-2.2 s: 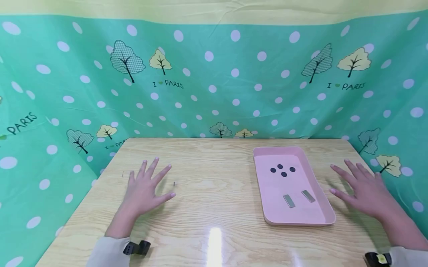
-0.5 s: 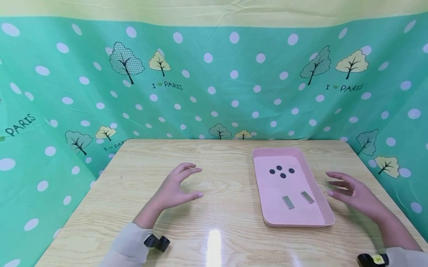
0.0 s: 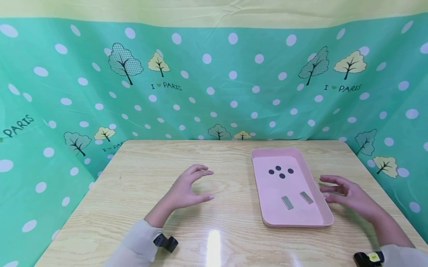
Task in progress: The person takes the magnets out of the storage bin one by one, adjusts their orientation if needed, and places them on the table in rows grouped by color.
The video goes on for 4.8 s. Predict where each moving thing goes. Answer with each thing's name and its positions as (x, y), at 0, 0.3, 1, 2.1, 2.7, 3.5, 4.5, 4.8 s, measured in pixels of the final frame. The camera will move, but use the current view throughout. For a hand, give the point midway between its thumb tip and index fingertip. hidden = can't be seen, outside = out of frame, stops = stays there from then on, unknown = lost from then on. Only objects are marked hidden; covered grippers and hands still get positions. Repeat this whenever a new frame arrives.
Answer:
left hand: (211, 186) (218, 187) (235, 191) (262, 192) (280, 197) (295, 202) (292, 203) (286, 204)

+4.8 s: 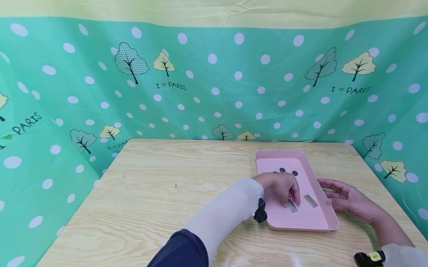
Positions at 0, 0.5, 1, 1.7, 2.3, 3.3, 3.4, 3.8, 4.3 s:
silver rectangular magnet: (292, 206) (291, 206) (295, 208) (290, 197) (276, 191) (249, 182) (246, 180) (239, 176) (238, 173)
left hand: (290, 206) (289, 208) (293, 207) (287, 198) (272, 192) (246, 185) (243, 183) (237, 179) (237, 176)

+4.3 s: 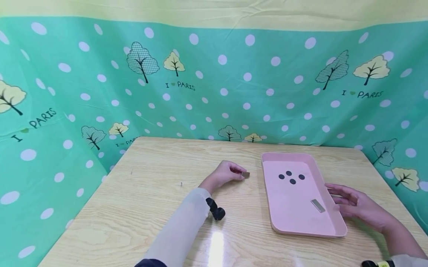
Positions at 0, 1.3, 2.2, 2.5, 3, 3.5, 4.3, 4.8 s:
left hand: (243, 177) (242, 174) (251, 172) (257, 173) (273, 179) (291, 186) (310, 194) (317, 202)

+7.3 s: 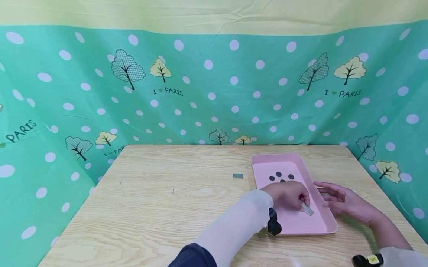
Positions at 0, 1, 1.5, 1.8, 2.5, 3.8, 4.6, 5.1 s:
silver rectangular magnet: (307, 209) (307, 199) (295, 194) (288, 192) (269, 186) (236, 185) (219, 181) (208, 179)
left hand: (304, 211) (305, 201) (291, 196) (286, 194) (266, 188) (234, 187) (215, 184) (205, 181)

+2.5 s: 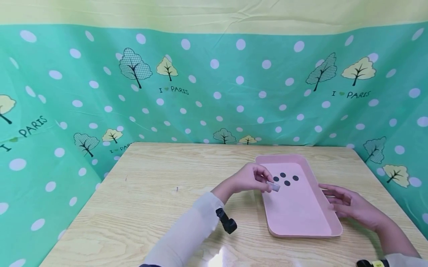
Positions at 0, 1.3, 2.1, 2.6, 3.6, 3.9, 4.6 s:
silver rectangular magnet: (274, 186) (240, 184) (223, 180) (212, 178) (213, 176) stops
left hand: (270, 188) (238, 186) (219, 183) (209, 180) (210, 178) stops

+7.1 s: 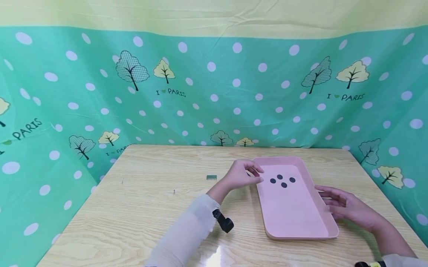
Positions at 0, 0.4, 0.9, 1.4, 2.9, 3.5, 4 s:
left hand: (261, 178) (274, 178) (281, 175) (283, 177) (281, 182) (279, 181) (274, 181)

